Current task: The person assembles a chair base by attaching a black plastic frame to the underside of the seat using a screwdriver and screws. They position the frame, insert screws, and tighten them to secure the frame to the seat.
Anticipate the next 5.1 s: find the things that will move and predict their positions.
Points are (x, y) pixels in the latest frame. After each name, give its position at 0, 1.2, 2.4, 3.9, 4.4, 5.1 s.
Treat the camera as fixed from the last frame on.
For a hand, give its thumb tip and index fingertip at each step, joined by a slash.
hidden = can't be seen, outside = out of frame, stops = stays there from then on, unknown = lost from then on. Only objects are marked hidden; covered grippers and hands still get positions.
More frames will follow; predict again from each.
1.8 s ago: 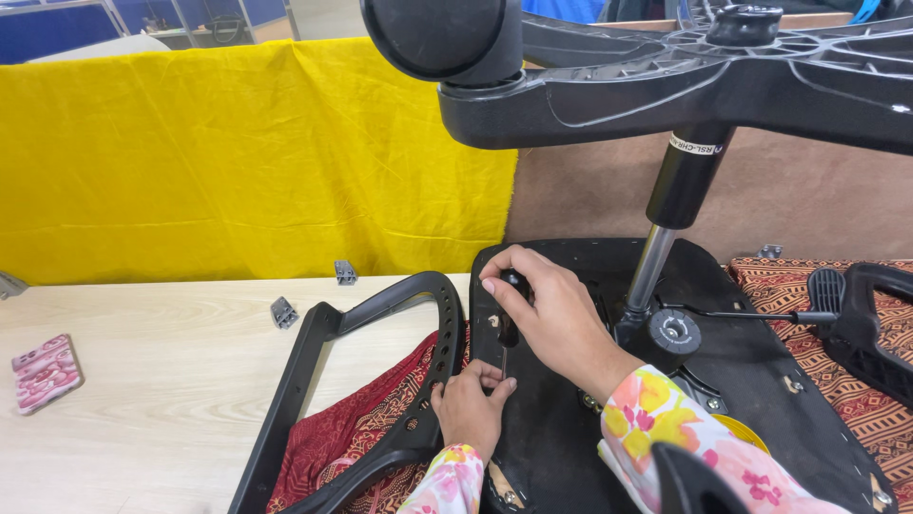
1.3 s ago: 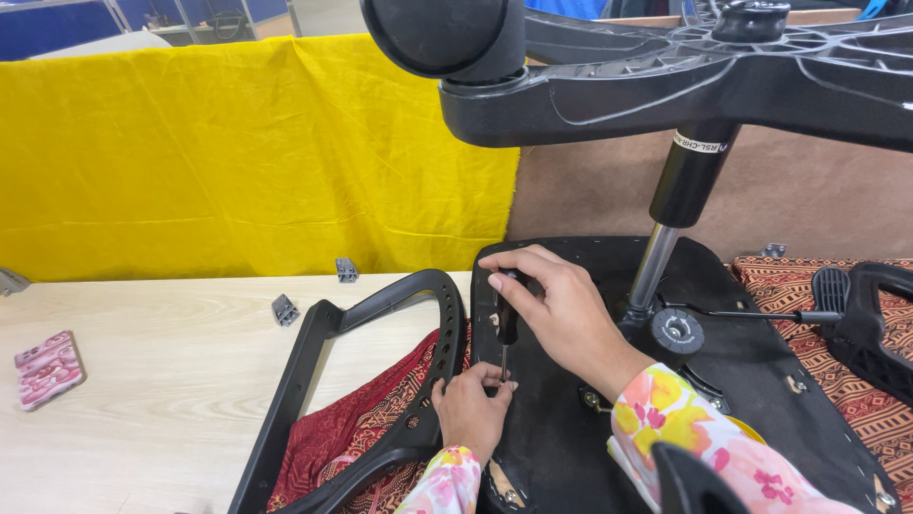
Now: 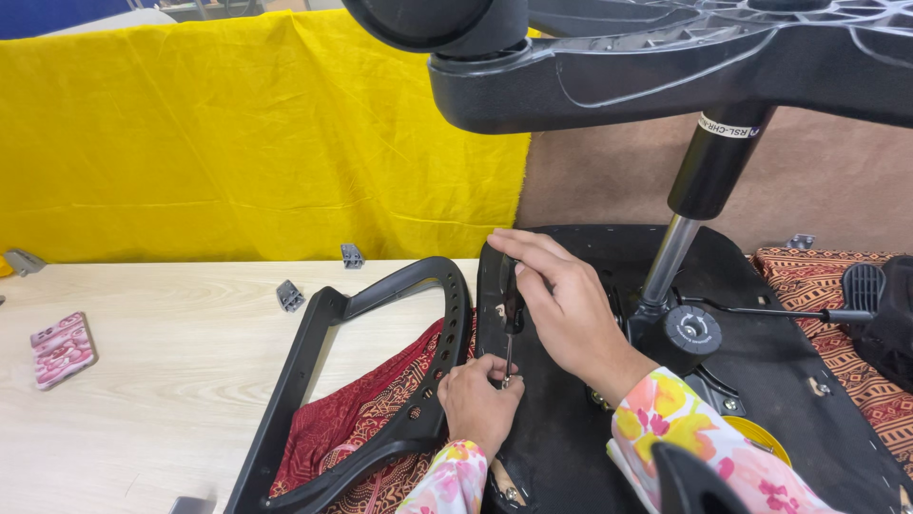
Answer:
right hand: (518, 264)/(491, 237) (503, 279)/(493, 261) (518, 289)/(503, 250) (503, 264)/(491, 230) (520, 267)/(494, 232) (500, 279)/(497, 258)

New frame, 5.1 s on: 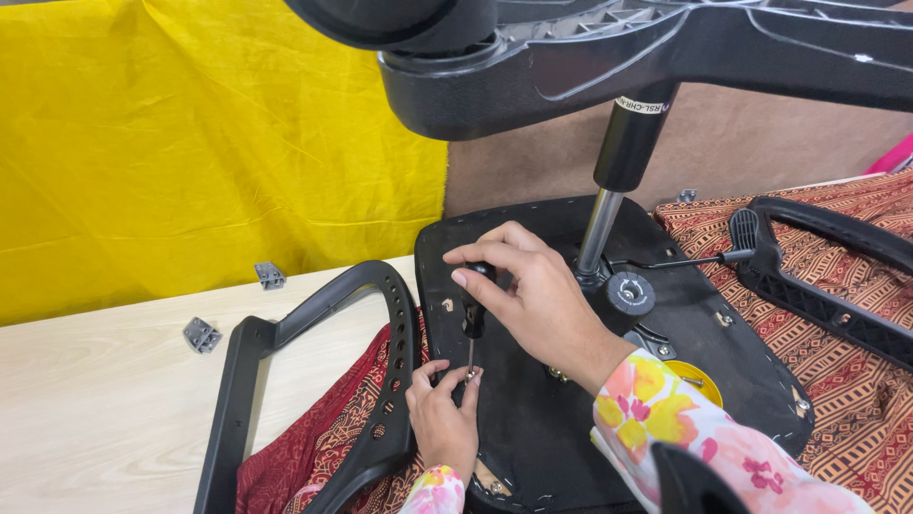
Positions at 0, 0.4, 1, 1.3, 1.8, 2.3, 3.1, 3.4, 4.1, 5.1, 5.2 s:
left hand: (477, 379)/(470, 369) (476, 380)/(465, 368) (498, 389)/(425, 352) stops
right hand: (466, 283)/(457, 261) (478, 282)/(460, 266) (472, 272)/(452, 241) (458, 293)/(453, 272) (467, 281)/(454, 267) (469, 285)/(455, 268) (469, 279)/(452, 247) (481, 265)/(457, 227) (473, 274)/(460, 256) (489, 274)/(480, 242) (497, 261)/(480, 224)

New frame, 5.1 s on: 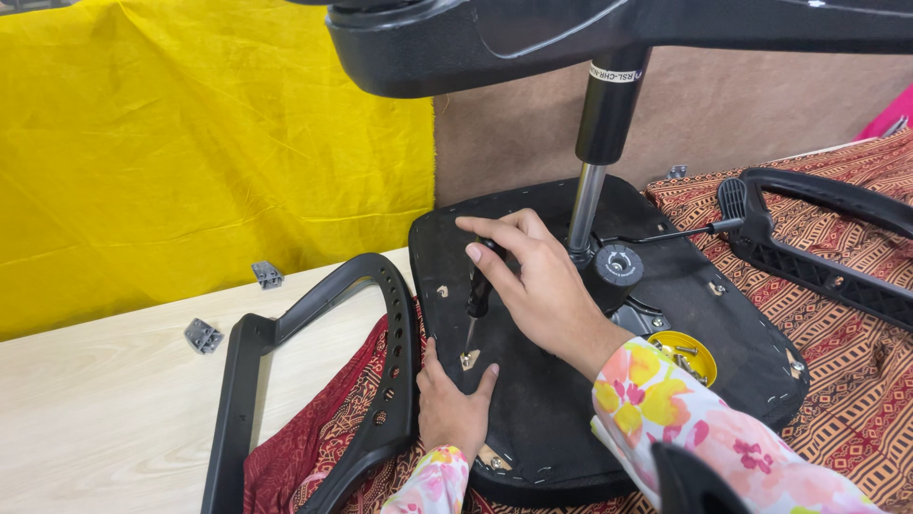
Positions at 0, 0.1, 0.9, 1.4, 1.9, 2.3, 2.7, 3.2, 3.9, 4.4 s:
right hand: (478, 255)/(468, 225) (484, 240)/(465, 205) (473, 262)/(460, 239) (476, 253)/(464, 229) (474, 242)/(456, 209) (474, 253)/(460, 229) (474, 260)/(463, 239) (468, 251)/(456, 225) (477, 244)/(456, 213) (479, 242)/(457, 221)

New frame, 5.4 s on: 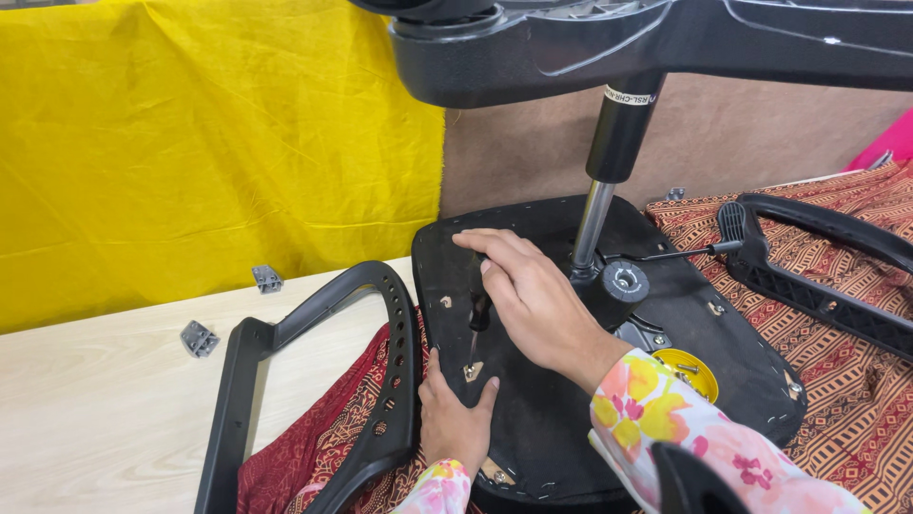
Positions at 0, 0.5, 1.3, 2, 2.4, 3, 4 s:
right hand: (480, 259)/(458, 234) (489, 257)/(465, 227) (487, 252)/(465, 224) (490, 262)/(469, 233) (490, 256)/(466, 226) (485, 269)/(473, 250) (472, 270)/(463, 248)

